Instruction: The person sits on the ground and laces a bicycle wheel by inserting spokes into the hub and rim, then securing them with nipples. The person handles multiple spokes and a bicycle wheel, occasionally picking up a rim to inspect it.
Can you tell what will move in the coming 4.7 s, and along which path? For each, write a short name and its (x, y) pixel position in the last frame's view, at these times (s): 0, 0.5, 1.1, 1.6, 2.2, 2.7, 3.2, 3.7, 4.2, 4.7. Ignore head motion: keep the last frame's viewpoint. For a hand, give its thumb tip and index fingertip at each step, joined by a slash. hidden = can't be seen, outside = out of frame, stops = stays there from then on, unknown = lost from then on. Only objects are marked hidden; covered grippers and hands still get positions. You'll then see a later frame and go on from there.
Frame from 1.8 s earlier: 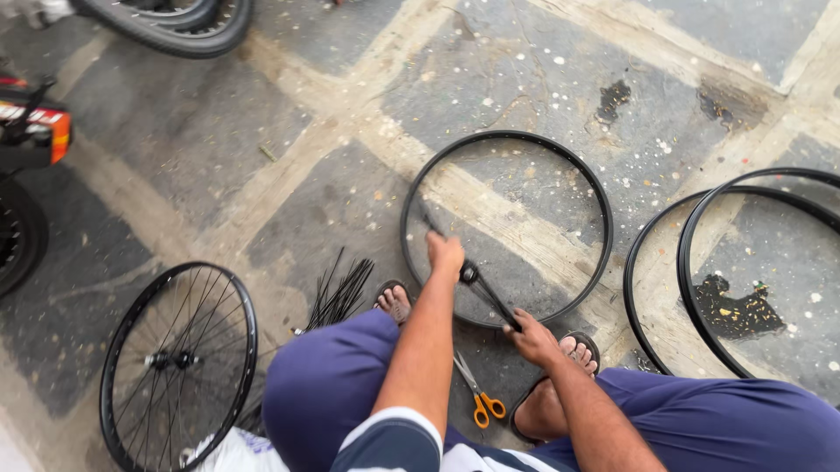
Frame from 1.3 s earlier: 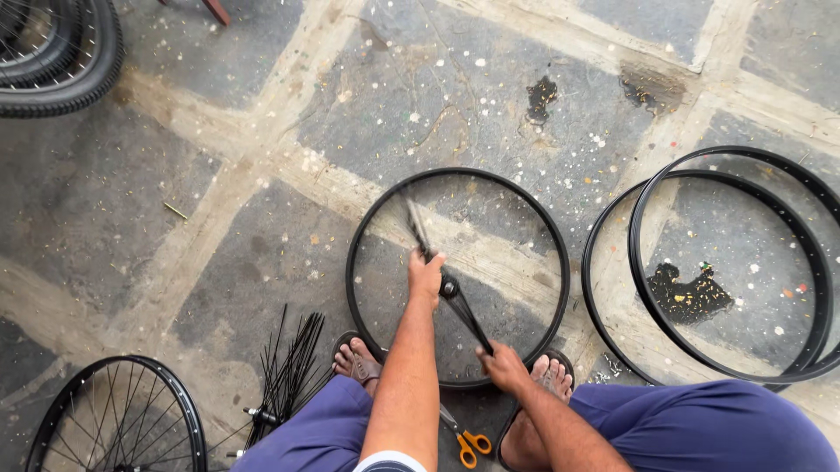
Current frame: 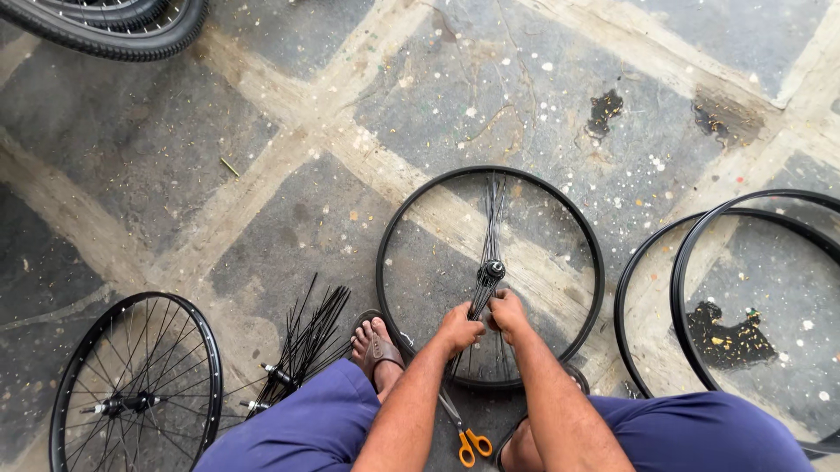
black hub with loose spokes: (492, 270) (488, 265) (490, 259) (492, 260) (476, 259) (477, 262) stops
left hand: (482, 329)/(480, 317) (485, 325)/(479, 312) (482, 316)/(474, 305) (493, 303)/(487, 311) (473, 300)/(472, 307) (478, 309)/(478, 309) (482, 313)/(482, 314) (476, 313)/(477, 314) (476, 314)/(476, 309) (483, 312)/(473, 313)
right hand: (488, 301)/(487, 294) (470, 292)/(468, 295) (501, 286)/(499, 286) (497, 283)/(499, 279) (484, 280)/(492, 277) (483, 289)/(486, 280) (494, 290)/(497, 281) (493, 294)/(498, 282) (486, 291)/(490, 284) (480, 300)/(485, 292)

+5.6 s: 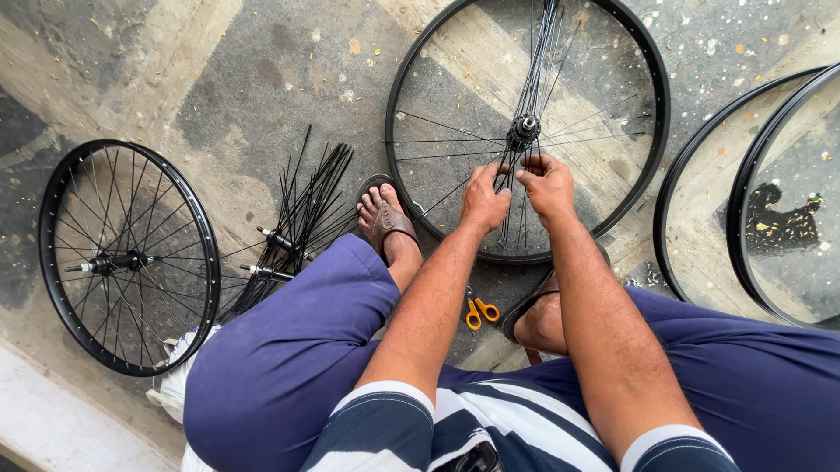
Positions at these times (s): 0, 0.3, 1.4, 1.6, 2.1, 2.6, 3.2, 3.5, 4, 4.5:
black hub with loose spokes: (524, 130) (521, 130) (523, 130) (526, 131) (511, 120) (519, 120) (520, 125) (519, 124) (514, 133) (503, 133)
black bicycle rim: (528, 125) (528, 125) (528, 125) (528, 125) (528, 125) (527, 114) (539, 80) (555, 111) (582, 166) (580, 166)
left hand: (505, 193)/(505, 170) (505, 192)/(505, 168) (507, 179)/(505, 169) (480, 167)/(476, 140) (522, 171)/(521, 181) (542, 192)/(522, 177) (548, 192)/(526, 174) (555, 200)/(521, 163) (551, 204)/(519, 172) (550, 195)/(513, 164)
right hand: (520, 174)/(525, 163) (541, 169)/(560, 147) (521, 182)/(527, 174) (523, 185)/(530, 175) (515, 211)/(510, 208) (596, 206)/(614, 209) (648, 181)/(660, 181) (685, 178)/(659, 195) (708, 184)/(682, 209) (712, 185)/(687, 211)

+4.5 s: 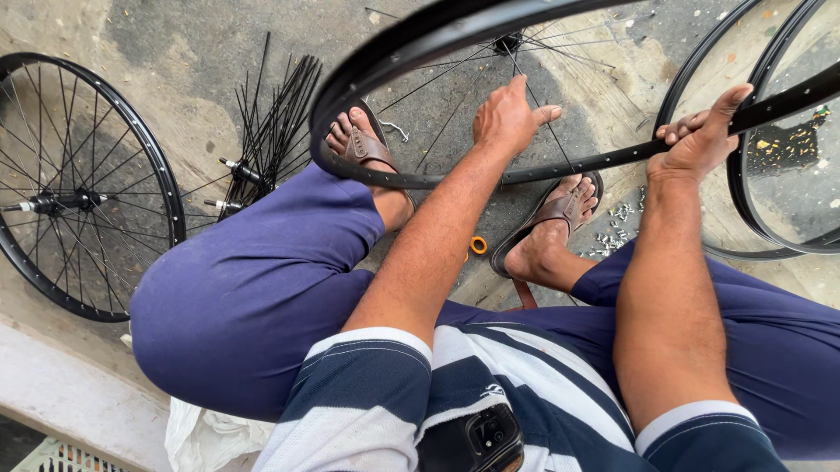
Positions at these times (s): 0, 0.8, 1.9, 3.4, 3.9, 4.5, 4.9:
black hub with loose spokes: (508, 41) (507, 27) (505, 22) (504, 29) stops
black bicycle rim: (597, 76) (629, 200) (615, 96) (616, 120) (616, 109) (615, 140) (602, 105)
left hand: (560, 113)/(518, 79) (558, 115)/(517, 81) (555, 115)/(527, 89) (537, 101)/(522, 82) (536, 99)/(533, 100) (563, 108)/(520, 77) (546, 94)/(538, 102)
right hand: (745, 92)/(709, 127) (795, 91)/(745, 123) (778, 71)/(744, 110) (795, 74)/(806, 73) (795, 70)/(770, 96) (773, 93)/(747, 76) (750, 75)/(717, 113)

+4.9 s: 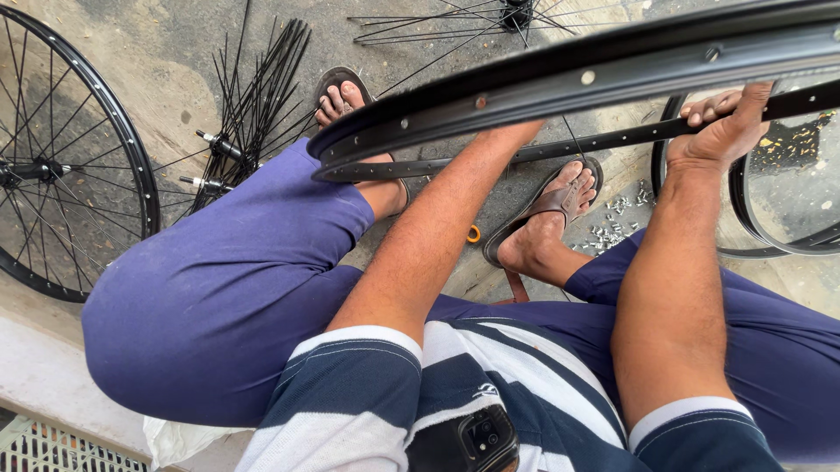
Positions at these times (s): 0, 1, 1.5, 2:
black bicycle rim: (617, 98) (573, 48) stops
left hand: (557, 83)/(547, 90) (564, 109)/(532, 86) (563, 111)/(533, 84) (560, 114)/(531, 85)
right hand: (773, 75)/(733, 112) (723, 63)/(706, 100) stops

